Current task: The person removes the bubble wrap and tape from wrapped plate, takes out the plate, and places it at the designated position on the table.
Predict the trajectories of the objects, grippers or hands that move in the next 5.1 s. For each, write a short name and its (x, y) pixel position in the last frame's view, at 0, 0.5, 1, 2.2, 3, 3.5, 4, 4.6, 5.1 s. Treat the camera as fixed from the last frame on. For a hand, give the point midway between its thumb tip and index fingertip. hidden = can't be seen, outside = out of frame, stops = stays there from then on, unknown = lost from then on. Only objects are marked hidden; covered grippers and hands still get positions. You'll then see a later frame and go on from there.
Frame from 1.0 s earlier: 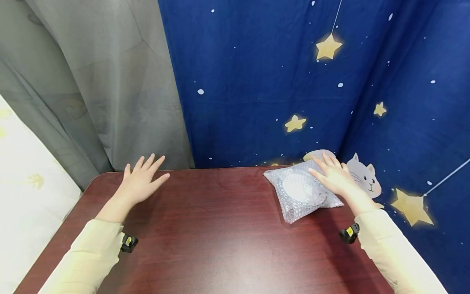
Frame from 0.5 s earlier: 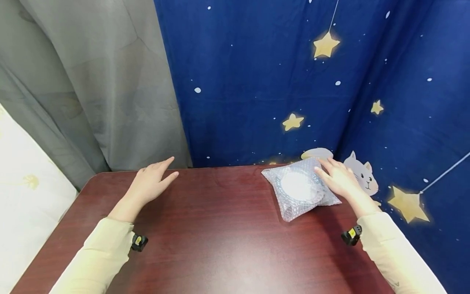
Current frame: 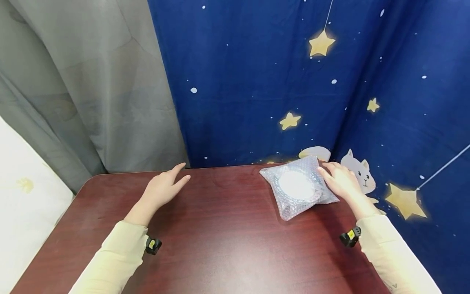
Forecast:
left hand: (182, 170) (195, 174) (207, 177) (234, 180) (243, 179) (251, 183) (258, 186) (267, 187) (270, 188)
right hand: (318, 166) (322, 170) (323, 173) (324, 175) (327, 175) (325, 175) (321, 178) (320, 181) (319, 182)

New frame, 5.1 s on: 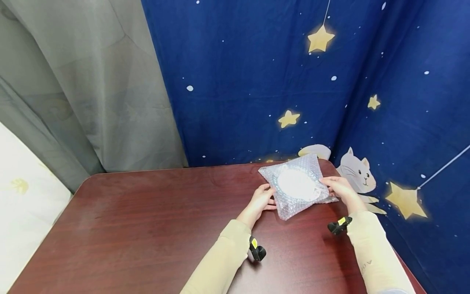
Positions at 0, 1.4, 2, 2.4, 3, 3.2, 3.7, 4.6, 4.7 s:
white plate with green lettered rim: (297, 184) (297, 184) (296, 184) (294, 184) (291, 184) (289, 183) (286, 182) (276, 182) (275, 183)
clear bubble wrap sheet: (297, 185) (297, 185) (296, 186) (294, 185) (291, 185) (289, 184) (286, 184) (276, 184) (275, 185)
left hand: (269, 187) (272, 188) (272, 187) (270, 187) (265, 187) (264, 187) (259, 186) (246, 187) (245, 187)
right hand: (318, 181) (317, 182) (317, 183) (316, 182) (312, 182) (311, 183) (308, 183) (300, 185) (299, 185)

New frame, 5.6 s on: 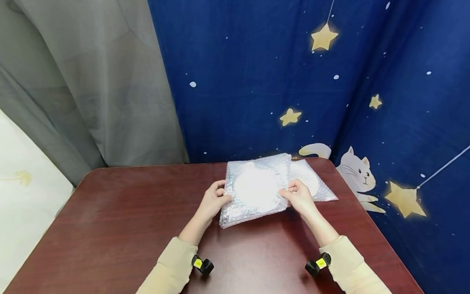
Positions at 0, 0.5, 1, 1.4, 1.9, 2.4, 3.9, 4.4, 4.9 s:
white plate with green lettered rim: (256, 189) (244, 193) (236, 198) (232, 201) stops
clear bubble wrap sheet: (256, 190) (244, 195) (235, 200) (231, 204) stops
left hand: (225, 190) (214, 195) (206, 201) (202, 205) stops
right hand: (280, 192) (268, 197) (259, 201) (255, 204) (252, 207) stops

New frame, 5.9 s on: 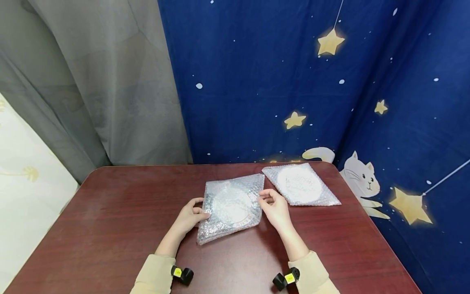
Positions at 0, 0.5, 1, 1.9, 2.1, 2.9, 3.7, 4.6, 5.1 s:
right hand: (254, 197) (236, 210) (228, 219) (225, 222) (224, 223) (223, 222) (228, 217) (242, 202) (251, 196)

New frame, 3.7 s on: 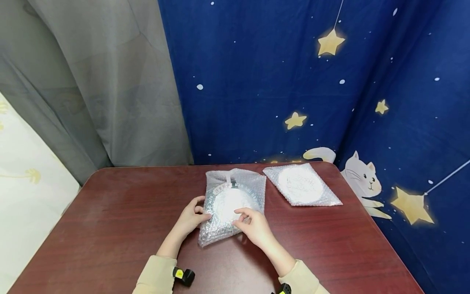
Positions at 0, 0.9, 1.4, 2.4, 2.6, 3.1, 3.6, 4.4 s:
left hand: (204, 207) (208, 208) (210, 211) (205, 212) (203, 211) (193, 209) (178, 208) (168, 214)
right hand: (229, 218) (243, 202) (252, 197) (260, 200) (261, 202) (263, 210) (264, 218) (266, 224)

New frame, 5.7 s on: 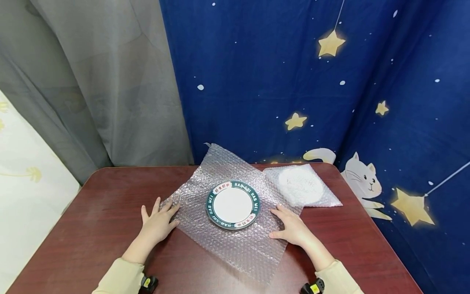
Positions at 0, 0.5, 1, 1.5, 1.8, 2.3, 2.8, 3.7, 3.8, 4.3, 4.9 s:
white plate with green lettered rim: (233, 205) (233, 205) (233, 205) (233, 205) (233, 205) (233, 205) (233, 205) (231, 206) (230, 206) (225, 202) (216, 196)
left hand: (174, 215) (179, 217) (196, 217) (203, 208) (204, 207) (207, 209) (206, 208) (205, 211) (204, 211) (199, 207) (188, 203)

